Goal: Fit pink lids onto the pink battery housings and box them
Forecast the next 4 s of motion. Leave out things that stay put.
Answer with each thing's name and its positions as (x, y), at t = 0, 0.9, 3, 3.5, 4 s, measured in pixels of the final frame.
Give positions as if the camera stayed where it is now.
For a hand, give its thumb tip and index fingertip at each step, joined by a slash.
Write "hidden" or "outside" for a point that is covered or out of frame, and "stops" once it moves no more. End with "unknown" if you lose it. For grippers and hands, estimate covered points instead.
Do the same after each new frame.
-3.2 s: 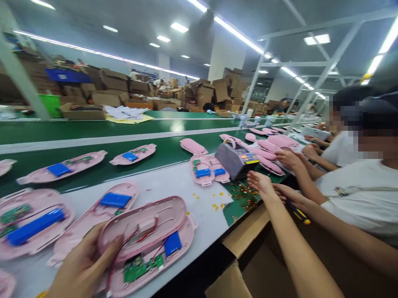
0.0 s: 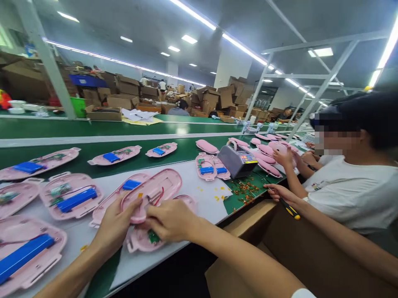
pink lid with wires: (152, 194) (169, 203) (195, 148) stops
pink lid with wires: hidden hidden hidden (317, 246) (165, 196)
pink battery housing: (162, 150) (162, 150) (179, 218) (176, 216) (168, 226)
left hand: (148, 194)/(146, 187) (146, 226)/(155, 208) (166, 207)/(161, 205) (164, 201)/(161, 204) (140, 213)/(142, 214)
right hand: (152, 219)/(155, 218) (169, 211)/(178, 194) unknown

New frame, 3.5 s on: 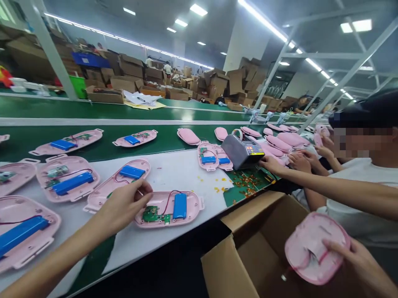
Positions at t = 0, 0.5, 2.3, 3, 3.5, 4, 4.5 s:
pink lid with wires: (317, 248) (164, 186) (156, 194) (164, 194) (158, 193) (150, 190) (146, 189)
pink battery housing: (168, 209) (157, 224) stops
left hand: (155, 194)/(152, 196) (125, 207)/(128, 208) (145, 196)/(139, 190) (142, 201)/(145, 191) unknown
right hand: (320, 234)/(321, 227) (161, 186)/(174, 168) (250, 162)/(251, 165) (152, 187)/(160, 181) (258, 156)/(252, 165) (183, 184)/(177, 186) (140, 206)/(139, 205)

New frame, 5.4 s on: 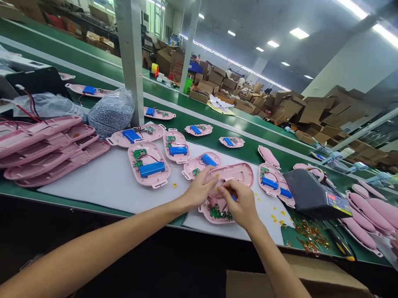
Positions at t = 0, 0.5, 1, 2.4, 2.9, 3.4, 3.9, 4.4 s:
pink lid with wires: (230, 178) (227, 179) (222, 207) (261, 147) stops
pink battery housing: (223, 210) (223, 210) (220, 216) (259, 151) stops
pink lid with wires: hidden hidden hidden hidden hidden hidden (258, 192) (241, 178)
pink battery housing: (232, 142) (232, 142) (232, 142) hidden (225, 194) (233, 197) (225, 200) (225, 200)
left hand: (220, 178)/(218, 168) (213, 181)/(218, 172) (209, 211)/(227, 209) unknown
right hand: (222, 189)/(222, 194) (211, 186)/(219, 193) (227, 237)/(224, 185) outside unknown

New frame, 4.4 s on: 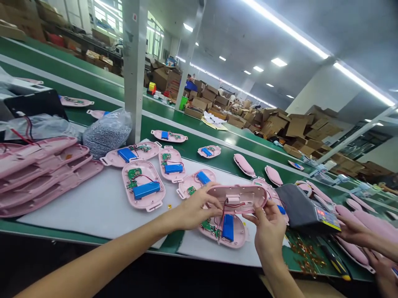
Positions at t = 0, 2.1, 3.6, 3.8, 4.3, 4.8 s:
pink lid with wires: (238, 198) hidden hidden (223, 193) (216, 186) (226, 205)
right hand: (256, 202)/(259, 198) (311, 216)/(310, 220) (323, 218)/(320, 221) (241, 202)/(234, 203) (209, 201)/(207, 206) (229, 213)/(239, 197)

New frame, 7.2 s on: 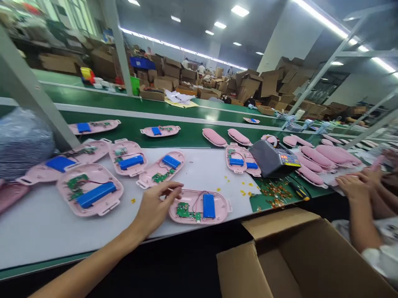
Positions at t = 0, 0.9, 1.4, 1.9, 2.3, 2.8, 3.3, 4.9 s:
pink lid with wires: hidden (186, 196) (196, 191) (186, 182) (183, 184) (189, 176) (185, 177) (181, 176)
left hand: (179, 187)/(180, 186) (172, 185)/(173, 190) (175, 191)/(180, 191) (176, 184)/(180, 186) (174, 182)/(166, 176) (177, 176)/(173, 181) (177, 179)/(172, 184) (176, 175)/(175, 170)
right hand: (346, 196)/(345, 186) (185, 183)/(185, 170) (207, 178)/(191, 176) (195, 170)/(179, 166) (190, 171)/(179, 168) (242, 160)/(239, 161) (280, 166)/(281, 169) (282, 165)/(281, 168)

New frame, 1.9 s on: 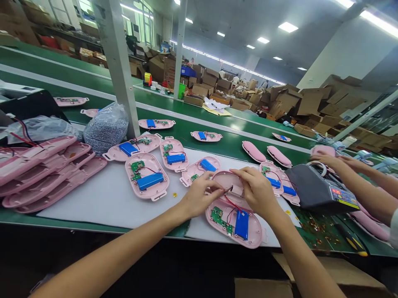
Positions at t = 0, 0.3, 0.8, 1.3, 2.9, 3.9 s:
pink lid with wires: (233, 189) (229, 190) (231, 184) (227, 183) (224, 181) (228, 178)
left hand: (224, 189)/(226, 191) (221, 186)/(213, 178) (222, 181)/(215, 184) (221, 184)/(214, 186) (221, 179)/(218, 174) (219, 180)/(219, 177)
right hand: (243, 180)/(228, 171) (237, 179)/(226, 174) (296, 181)/(290, 182) (336, 201)/(336, 203) (340, 199)/(336, 202) (218, 192)/(217, 198)

